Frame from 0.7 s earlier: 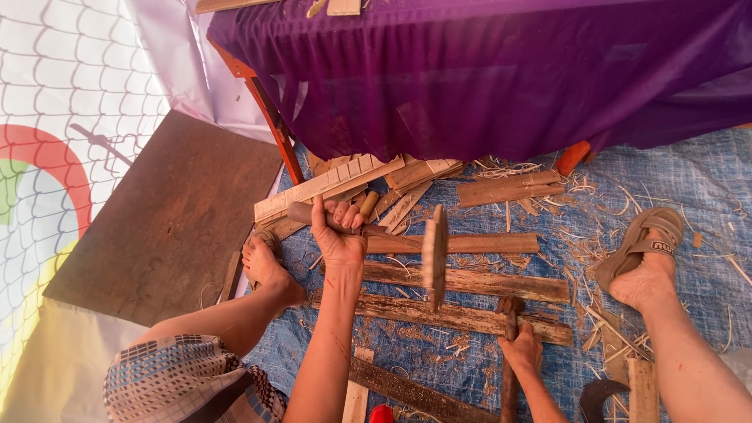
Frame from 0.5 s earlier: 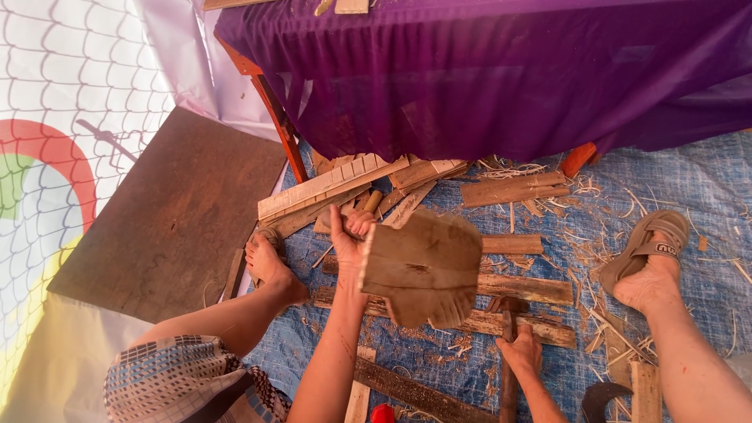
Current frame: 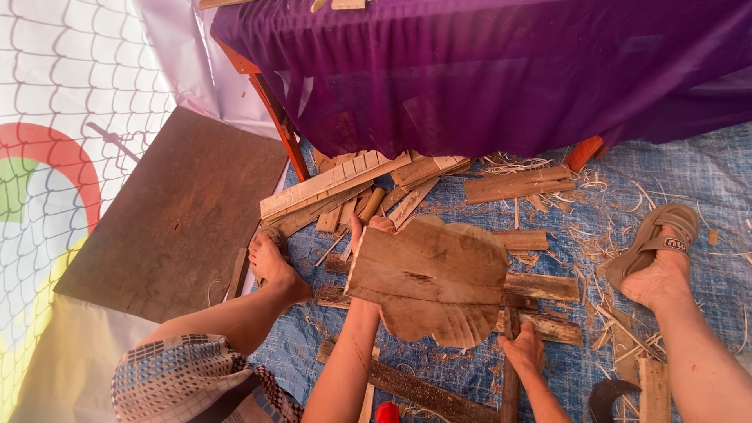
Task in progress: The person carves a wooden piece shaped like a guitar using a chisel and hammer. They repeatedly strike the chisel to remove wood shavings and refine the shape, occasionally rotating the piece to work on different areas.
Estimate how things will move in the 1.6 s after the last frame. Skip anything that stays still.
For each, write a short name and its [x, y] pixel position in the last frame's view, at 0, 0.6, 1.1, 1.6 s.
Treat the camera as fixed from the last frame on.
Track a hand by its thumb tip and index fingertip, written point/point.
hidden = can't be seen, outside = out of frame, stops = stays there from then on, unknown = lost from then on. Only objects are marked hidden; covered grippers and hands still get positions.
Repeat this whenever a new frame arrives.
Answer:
guitar-shaped wooden piece: [428, 281] [434, 275] [431, 260] [431, 272]
wooden-handled chisel: hidden hidden [424, 232] [444, 239]
left hand: [349, 213]/[367, 231] [345, 212]/[362, 232] [449, 228]/[435, 230] [463, 238]/[451, 237]
right hand: [498, 336]/[520, 332] [497, 335]/[517, 331] [497, 334]/[514, 332] [506, 306]/[516, 312]

